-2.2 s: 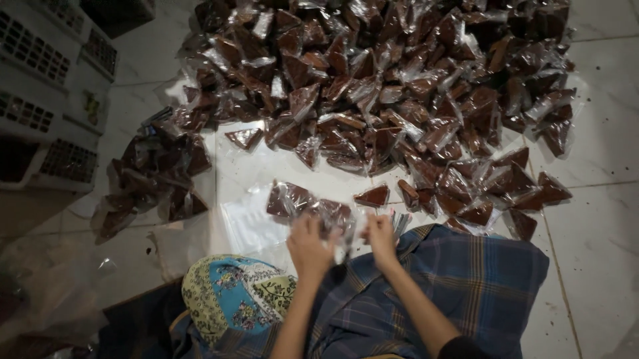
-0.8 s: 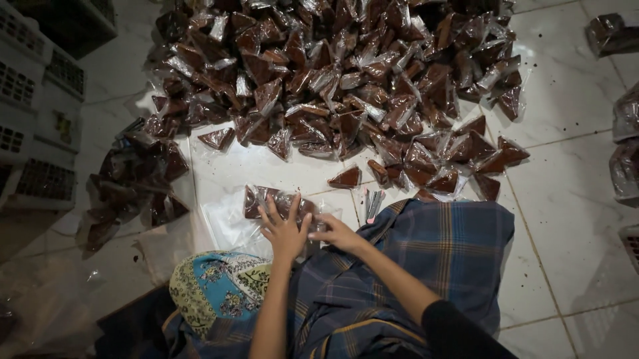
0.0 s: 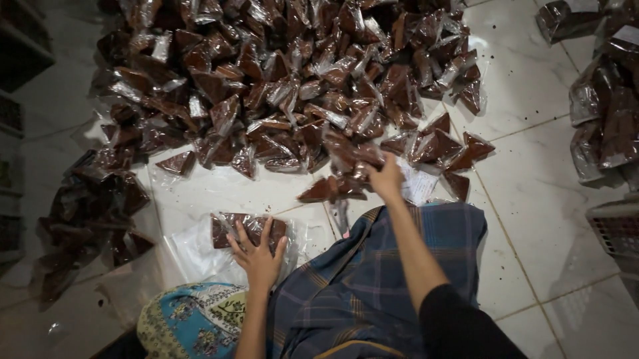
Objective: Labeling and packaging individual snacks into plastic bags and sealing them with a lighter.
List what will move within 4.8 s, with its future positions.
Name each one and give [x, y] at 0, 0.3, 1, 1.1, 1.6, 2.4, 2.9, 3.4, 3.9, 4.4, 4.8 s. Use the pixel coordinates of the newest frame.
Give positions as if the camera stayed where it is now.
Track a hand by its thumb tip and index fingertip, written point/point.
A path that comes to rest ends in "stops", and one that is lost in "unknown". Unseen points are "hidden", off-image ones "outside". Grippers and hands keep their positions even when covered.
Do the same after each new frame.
clear plastic bag of brown snacks: [250, 231] [248, 233] [251, 229] [251, 229] [252, 229] [234, 228] [247, 229] [235, 233] [235, 233] [234, 236] [242, 233]
white paper label: hidden hidden [386, 180] [384, 178] [390, 174] [331, 223] [265, 230] [245, 235] [245, 235] [245, 237] [251, 233]
wrapped brown triangular snack: [318, 191] [318, 191] [318, 191] [318, 191] [318, 191] [318, 191] [318, 191] [289, 184] [296, 207] [282, 262] hidden
wrapped brown triangular snack: hidden [338, 191] [338, 191] [338, 191] [338, 191] [338, 191] [338, 191] [332, 190] [310, 205] [295, 259] hidden
bunch of wrapped brown snacks: [354, 160] [319, 158] [328, 155] [328, 155] [328, 155] [328, 155] [328, 155] [328, 155] hidden hidden hidden
wrapped brown triangular snack: hidden [280, 172] [262, 185] stops
left hand: [286, 240]/[271, 220] [287, 242]/[268, 221] [288, 236]/[271, 217] [288, 236]/[271, 217] [289, 237]/[272, 218] [289, 247]/[286, 248] [277, 238]/[273, 235] [301, 201]/[304, 185] [304, 228]/[293, 211] [280, 258]/[279, 253] [292, 257]/[291, 253]
right hand: [362, 170]/[378, 156] [373, 153]/[374, 150] [393, 184]/[399, 176] [393, 181]/[396, 176] [402, 174]/[402, 169] [342, 225]/[340, 222] [279, 237]/[286, 239] [329, 199]/[336, 180] [296, 211]/[304, 193] [302, 263]/[287, 254] [289, 246]/[286, 249]

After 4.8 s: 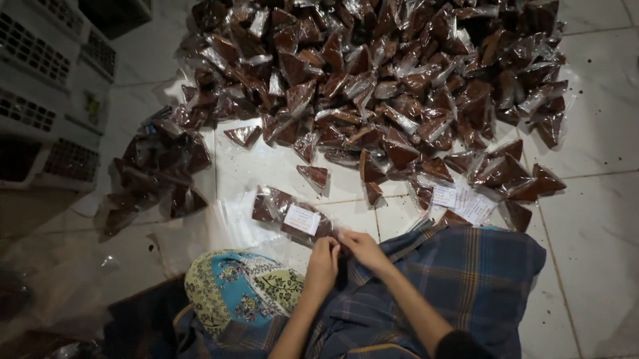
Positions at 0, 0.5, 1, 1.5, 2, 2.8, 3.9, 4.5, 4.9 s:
clear plastic bag of brown snacks: [293, 217] [302, 227] [362, 238] [367, 254] [355, 255] [357, 261] [354, 250] stops
white paper label: [302, 219] [316, 228] hidden hidden hidden hidden hidden hidden hidden
small pink and metal stapler: [421, 225] [421, 225] [421, 225] [421, 225] [421, 225] [425, 221] [374, 220] [373, 219] [442, 190]
left hand: [340, 252]/[339, 247] [359, 256]/[357, 232] [360, 260]/[354, 235] [369, 265]/[359, 234] [351, 258]/[354, 262] [363, 260]/[357, 258] [352, 245]/[344, 240] [378, 259]/[360, 225] [371, 270]/[343, 226]
right hand: [338, 240]/[333, 243] [366, 218]/[349, 222] [393, 239]/[399, 214] [389, 241]/[385, 253] [360, 264]/[353, 241] [420, 229]/[416, 221] [368, 220]/[359, 219] [395, 199]/[373, 209] [467, 162]/[434, 178]

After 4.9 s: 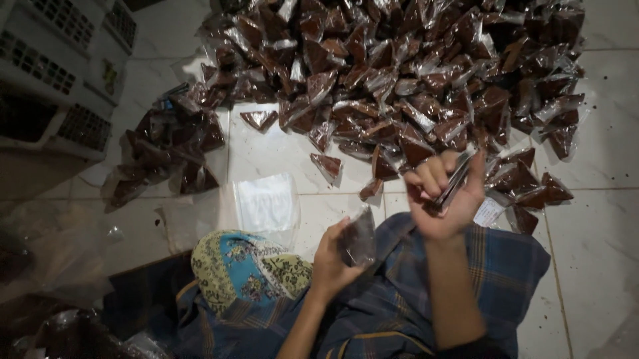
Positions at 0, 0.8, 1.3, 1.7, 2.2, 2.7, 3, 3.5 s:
clear plastic bag of brown snacks: [357, 239] [360, 249] [355, 247] [174, 264] hidden hidden hidden hidden
small pink and metal stapler: [451, 183] [386, 218] [381, 213] [398, 203] [412, 196] stops
wrapped brown triangular snack: [326, 167] [326, 167] [326, 167] [326, 167] [326, 167] [316, 123] [312, 124] [369, 196]
empty clear plastic bag: [266, 203] [266, 203] [266, 203] [266, 203] [259, 191] [259, 181] [258, 185] [259, 190]
left hand: [372, 260]/[348, 214] [352, 239]/[346, 235] [378, 262]/[350, 229] [164, 265]/[164, 251] [282, 201]/[272, 203] [278, 189]/[277, 189] [274, 185]/[267, 199] [288, 207]/[272, 203]
right hand: [480, 156]/[445, 171] [380, 210]/[370, 216] [403, 185]/[383, 205] [392, 204]/[406, 207] [362, 164]/[377, 157] [310, 128]/[329, 125] [306, 142]/[323, 122] [357, 207]/[370, 181]

